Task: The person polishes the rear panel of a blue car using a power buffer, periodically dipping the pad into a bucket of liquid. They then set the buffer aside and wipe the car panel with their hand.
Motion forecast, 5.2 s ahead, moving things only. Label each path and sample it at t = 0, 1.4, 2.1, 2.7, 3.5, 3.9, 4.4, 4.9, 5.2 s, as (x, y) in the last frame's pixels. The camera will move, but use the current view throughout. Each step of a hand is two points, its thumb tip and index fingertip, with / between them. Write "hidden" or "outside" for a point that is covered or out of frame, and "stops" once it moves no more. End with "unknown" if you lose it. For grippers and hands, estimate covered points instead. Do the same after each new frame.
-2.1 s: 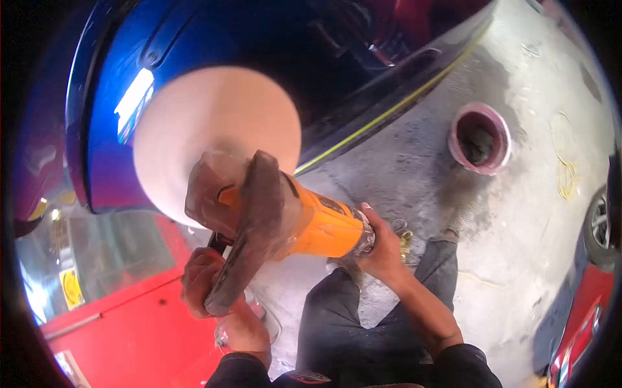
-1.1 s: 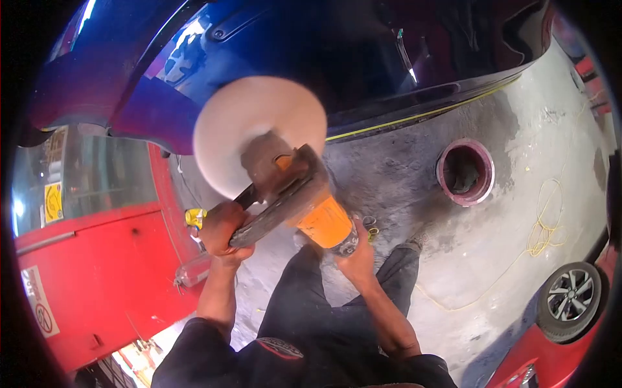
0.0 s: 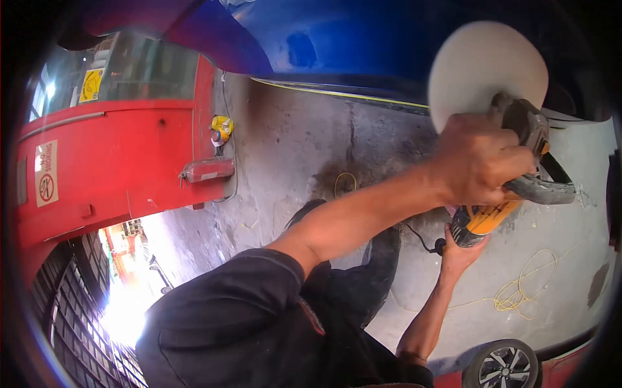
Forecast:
orange power buffer with round wool pad: (505, 141) (245, 120) (488, 159) (555, 172) (299, 116) (276, 124) (498, 150) (589, 173) (599, 192)
left hand: (513, 178)/(509, 170) (207, 131)/(206, 125) (496, 174)/(497, 165) (583, 182)/(588, 177) (247, 132)/(244, 122) (229, 133)/(228, 130) (519, 163)/(514, 163) unknown
right hand: (448, 225)/(485, 221) (271, 181)/(292, 163) (409, 233)/(448, 229) (484, 223)/(507, 220) (311, 195)/(343, 178) (290, 191)/(320, 178) (418, 233)/(457, 221) (496, 235)/(524, 227) (515, 235)/(535, 227)

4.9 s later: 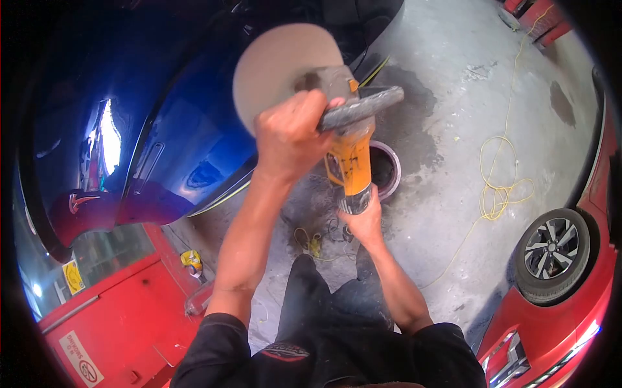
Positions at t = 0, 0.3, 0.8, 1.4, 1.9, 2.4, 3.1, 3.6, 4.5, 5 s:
orange power buffer with round wool pad: (335, 112) (371, 100) (392, 49) (398, 46) (356, 79) (370, 97) (417, 68) (435, 49) (361, 114) (334, 152)
left hand: (337, 105)/(318, 115) (384, 82)/(365, 84) (415, 22)/(394, 22) (421, 14)/(407, 13) (373, 75)/(359, 86) (391, 84)/(383, 90) (433, 38)/(431, 37) (448, 11)/(446, 11) (366, 106)/(367, 101) (350, 164)/(350, 163)
right hand: (338, 210)/(360, 183) (351, 197)/(373, 172) (376, 160)/(395, 132) (386, 149)/(404, 124) (369, 189)/(385, 156) (358, 204)/(377, 171) (403, 166)/(414, 142) (424, 130)/(432, 114) (348, 213)/(372, 190) (304, 235)/(322, 213)

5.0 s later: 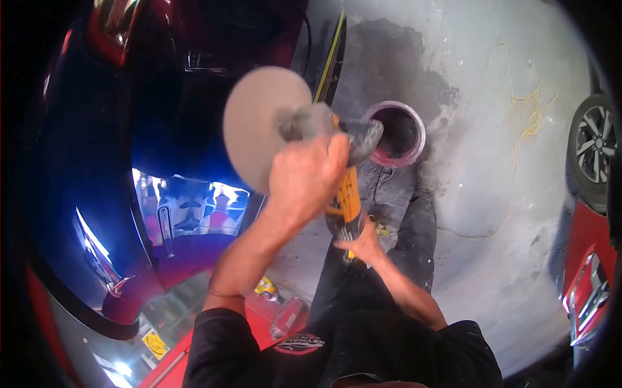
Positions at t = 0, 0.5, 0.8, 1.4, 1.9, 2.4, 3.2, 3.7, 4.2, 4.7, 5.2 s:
orange power buffer with round wool pad: (321, 144) (351, 111) (348, 135) (360, 107) (358, 118) (349, 122) (322, 121) (266, 252) (285, 219) (291, 231) (267, 252)
left hand: (335, 155)/(332, 155) (380, 80)/(376, 72) (376, 117)/(372, 111) (389, 80)/(388, 75) (386, 92)/(384, 87) (379, 114)/(376, 118) (317, 157)/(303, 163) (265, 294)/(254, 286) (279, 261)/(270, 261) (290, 269)/(284, 265) (256, 283)/(253, 284)
right hand: (336, 242)/(348, 210) (354, 197)/(358, 172) (353, 226)/(358, 198) (356, 199)/(358, 180) (360, 211)/(359, 189) (369, 220)/(371, 196) (380, 198)/(398, 163) (316, 276)/(322, 251) (325, 256)/(338, 230) (320, 261)/(332, 240) (320, 275)/(327, 252)

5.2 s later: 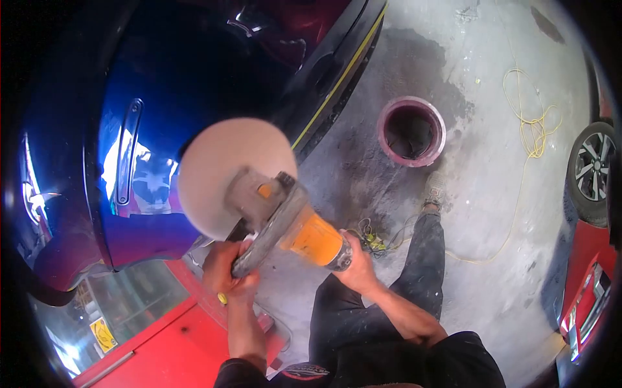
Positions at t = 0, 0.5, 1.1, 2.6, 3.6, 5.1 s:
orange power buffer with round wool pad: (267, 206) (391, 32) outside outside (257, 144) hidden
left hand: (243, 244)/(240, 242) (397, 9)/(386, 10) outside outside (239, 211)/(213, 181) unknown
right hand: (330, 262)/(344, 230) (420, 162)/(437, 128) (400, 124)/(417, 93) (445, 65)/(447, 39) (343, 217)/(353, 172) unknown

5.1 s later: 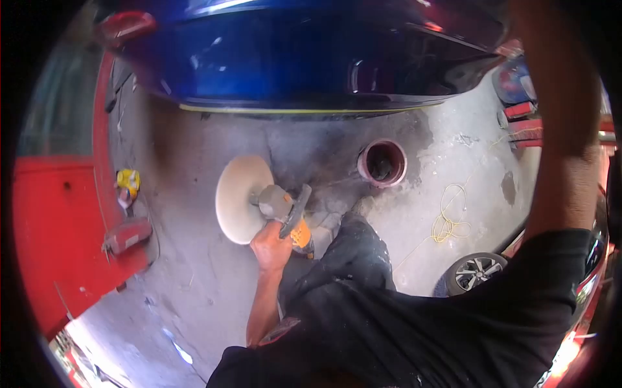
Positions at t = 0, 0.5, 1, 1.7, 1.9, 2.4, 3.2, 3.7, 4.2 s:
orange power buffer with round wool pad: hidden (218, 238) (243, 233) (259, 228) (249, 230) (229, 231) (314, 185) (367, 161) (373, 140)

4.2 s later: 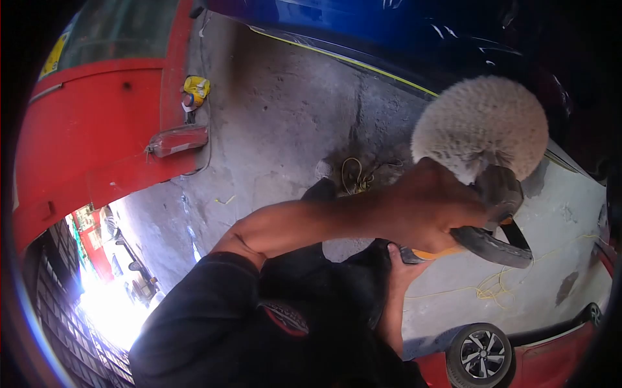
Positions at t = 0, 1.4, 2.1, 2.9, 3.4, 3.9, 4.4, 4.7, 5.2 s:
orange power buffer with round wool pad: (481, 194) (235, 57) (276, 34) (176, 19) (148, 32) (194, 12) (159, 35) (218, 50) (303, 65)
left hand: (453, 237)/(469, 226) (178, 78)/(171, 79) (190, 57)/(177, 62) (127, 53)/(123, 55) (111, 56)/(112, 54) (138, 50)/(129, 52) (123, 64)/(123, 60) (168, 75)/(169, 79) (212, 92)/(215, 86)
right hand: (389, 247)/(433, 241) (275, 134)/(314, 99) (296, 136)/(354, 108) (233, 101)/(269, 47) (209, 88)/(215, 29) (250, 115)/(299, 58) (223, 92)/(233, 33) (274, 124)/(298, 80) (311, 161)/(364, 138)

